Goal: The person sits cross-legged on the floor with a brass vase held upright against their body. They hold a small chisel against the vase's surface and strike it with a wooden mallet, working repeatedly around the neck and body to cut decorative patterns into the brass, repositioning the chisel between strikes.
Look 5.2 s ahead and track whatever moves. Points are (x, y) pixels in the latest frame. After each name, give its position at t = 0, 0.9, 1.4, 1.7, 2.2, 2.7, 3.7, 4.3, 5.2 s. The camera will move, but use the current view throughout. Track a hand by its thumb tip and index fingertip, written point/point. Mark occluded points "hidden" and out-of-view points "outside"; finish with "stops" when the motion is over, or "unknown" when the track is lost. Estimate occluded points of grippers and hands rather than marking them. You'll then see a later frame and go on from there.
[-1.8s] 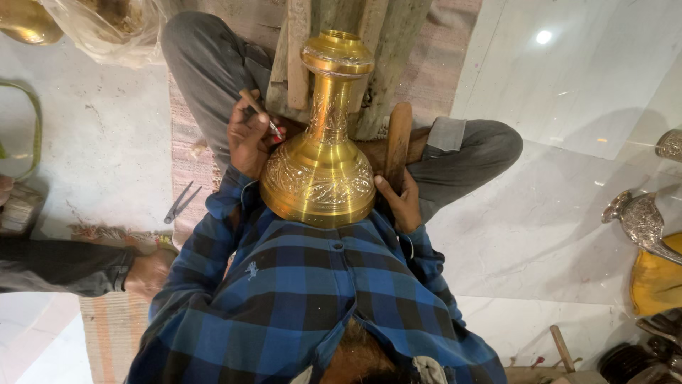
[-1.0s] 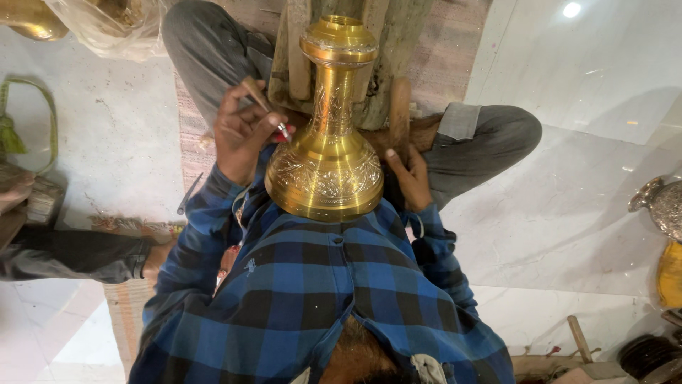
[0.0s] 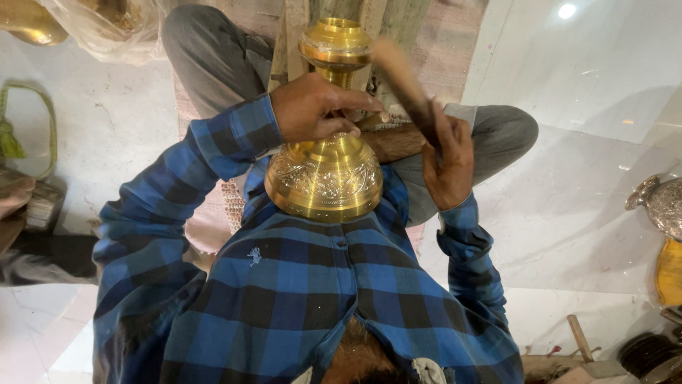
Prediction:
small chisel: (364, 122) (363, 121) (360, 113) (359, 115) (360, 116) (359, 115) (357, 112) (358, 111) (342, 108)
flat wooden mallet stick: (410, 94) (410, 106) (409, 96) (405, 97) (449, 95) (397, 94) (468, 78) (497, 66) (438, 81)
left hand: (356, 136)/(382, 106) (356, 134)/(372, 111) (356, 128)/(370, 92) (352, 128)/(367, 90) (356, 131)/(375, 97) (350, 129)/(370, 90) (350, 127)/(365, 91) (351, 127)/(367, 90) (338, 118)/(345, 83)
right hand: (429, 144)/(437, 101) (446, 154)/(441, 111) (455, 142)/(447, 104) (462, 141)/(451, 102) (454, 141)/(467, 99) (449, 132)/(439, 98) (449, 140)/(476, 98) (449, 131)/(485, 88) (458, 141)/(466, 89)

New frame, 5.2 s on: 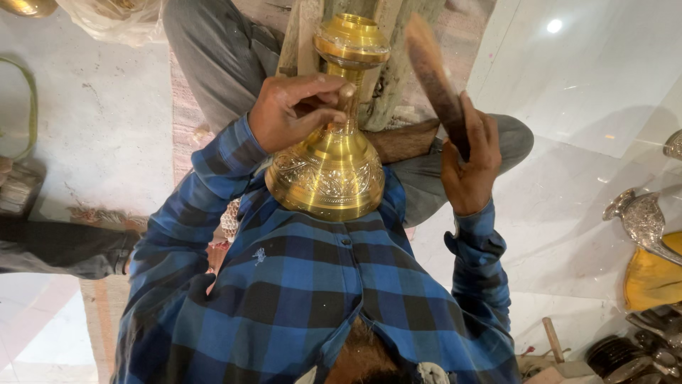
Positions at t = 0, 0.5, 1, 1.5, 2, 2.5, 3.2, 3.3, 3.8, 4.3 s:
small chisel: (343, 106) (348, 112) (340, 111) (341, 115) (266, 81) (261, 110) (353, 113) (356, 117) (364, 122) (358, 115)
flat wooden mallet stick: (439, 85) (418, 71) (431, 60) (391, 91) (420, 98) (402, 126) (430, 99) (398, 108) (473, 95) (468, 84)
left hand: (339, 116)/(348, 81) (329, 117)/(350, 93) (330, 122)/(343, 97) (334, 123)/(344, 105) (275, 86)/(261, 58) (266, 107)/(262, 89) (347, 127)/(364, 93) (351, 133)/(371, 104) (357, 136)/(381, 106) (351, 130)/(367, 93)
right hand: (454, 146)/(466, 95) (466, 122)/(460, 79) (463, 108)/(475, 63) (462, 116)/(452, 73) (408, 154)/(427, 121) (388, 159)/(377, 150) (417, 144)/(441, 108) (421, 148)/(435, 106) (437, 149)/(471, 111) (439, 132)/(472, 90)

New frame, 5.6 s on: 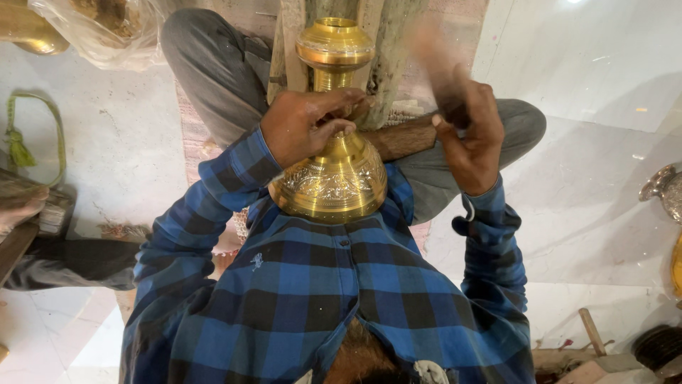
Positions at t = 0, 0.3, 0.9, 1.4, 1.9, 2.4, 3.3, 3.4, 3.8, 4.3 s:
small chisel: (356, 111) (352, 109) (357, 111) (356, 110) (350, 107) (268, 84) (297, 104) (319, 104) (366, 121) (365, 122)
flat wooden mallet stick: (443, 77) (455, 64) (407, 74) (460, 57) (498, 48) (431, 84) (434, 103) (443, 94) (406, 96) (499, 83)
left hand: (348, 124)/(363, 89) (349, 126)/(350, 94) (350, 127)/(361, 91) (351, 124)/(361, 87) (348, 124)/(348, 85) (278, 84)/(257, 57) (305, 110)/(295, 88) (325, 119)/(325, 88) (353, 127)/(384, 99) (349, 130)/(374, 103)
right hand: (440, 121)/(460, 75) (446, 113)/(464, 67) (451, 121)/(447, 72) (444, 119)/(438, 76) (447, 109)/(453, 72) (415, 139)/(420, 117) (415, 141)/(423, 130) (422, 138)/(436, 114) (433, 140)/(437, 97) (451, 135)/(490, 93)

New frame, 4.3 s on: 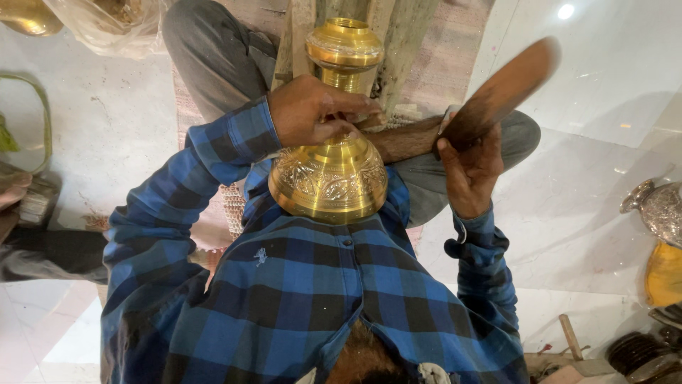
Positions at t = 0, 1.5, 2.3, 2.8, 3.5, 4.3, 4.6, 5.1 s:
small chisel: (364, 124) (361, 119) (354, 118) (355, 116) (356, 117) (354, 115) (352, 115) (322, 106)
flat wooden mallet stick: (498, 94) (406, 98) (470, 95) (403, 87) (440, 84) (503, 62) (478, 56) (421, 71)
left hand: (348, 131)/(374, 105) (355, 135)/(370, 104) (336, 124)/(357, 98) (345, 126)/(364, 97) (350, 132)/(363, 95) (346, 129)/(361, 97) (341, 124)/(353, 94) (332, 102)/(330, 78)
right hand: (448, 142)/(489, 102) (456, 134)/(445, 102) (454, 133)/(490, 94) (464, 138)/(452, 100) (460, 126)/(466, 85) (464, 115)/(509, 70) (448, 114)/(483, 65) (454, 124)/(457, 76)

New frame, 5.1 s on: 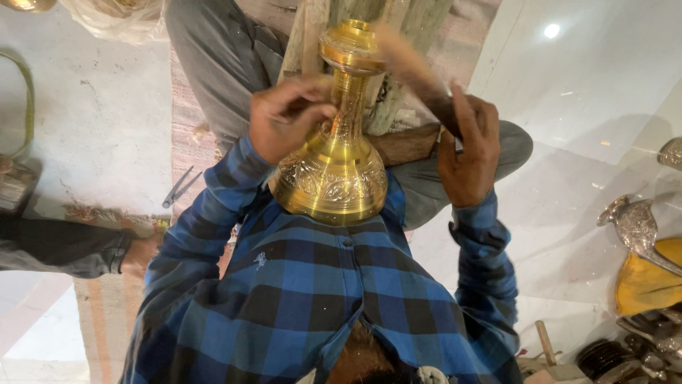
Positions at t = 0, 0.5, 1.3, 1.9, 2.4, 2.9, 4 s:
small chisel: (323, 107) (269, 107) (355, 116) (350, 121) (352, 121) (366, 127) (361, 121)
flat wooden mallet stick: (422, 79) (409, 141) (435, 100) (462, 96) (420, 108) (413, 103) (456, 104)
left hand: (332, 103)/(333, 80) (271, 104)/(269, 87) (346, 134)/(362, 94) (345, 135)/(355, 105) (348, 137)/(356, 102) (350, 133)/(381, 111) (350, 136)/(369, 101)
right hand: (450, 133)/(457, 87) (395, 170)/(391, 158) (427, 142)/(448, 102) (450, 131)/(467, 91) (457, 139)/(472, 105) (440, 150)/(447, 106) (446, 143)/(475, 109)

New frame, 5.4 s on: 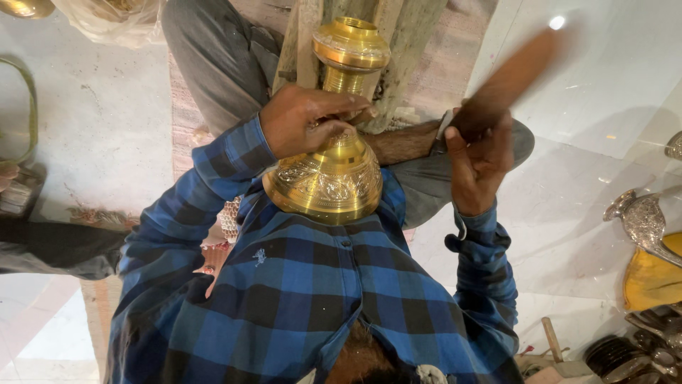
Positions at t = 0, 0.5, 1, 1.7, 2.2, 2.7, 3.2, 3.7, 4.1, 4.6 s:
small chisel: (358, 118) (356, 115) (353, 119) (352, 114) (353, 117) (350, 113) (269, 93) (263, 123) (321, 106) (366, 129)
flat wooden mallet stick: (505, 85) (401, 91) (418, 106) (504, 77) (449, 89) (516, 61) (421, 125) (401, 124) (439, 113) (425, 98)
left hand: (350, 131)/(368, 97) (348, 130)/(364, 97) (345, 135)/(365, 108) (348, 130)/(356, 96) (343, 130)/(359, 98) (344, 126)/(353, 91) (277, 97)/(266, 71) (267, 127)/(258, 103) (321, 123)/(320, 87) (354, 135)/(384, 118)
right hand: (454, 130)/(482, 92) (448, 139)/(444, 90) (444, 132)/(453, 108) (453, 129)/(485, 88) (452, 125)/(456, 96) (451, 121)/(453, 87) (400, 161)/(414, 143) (387, 153)/(377, 143) (416, 145)/(423, 132) (424, 144)/(440, 106)

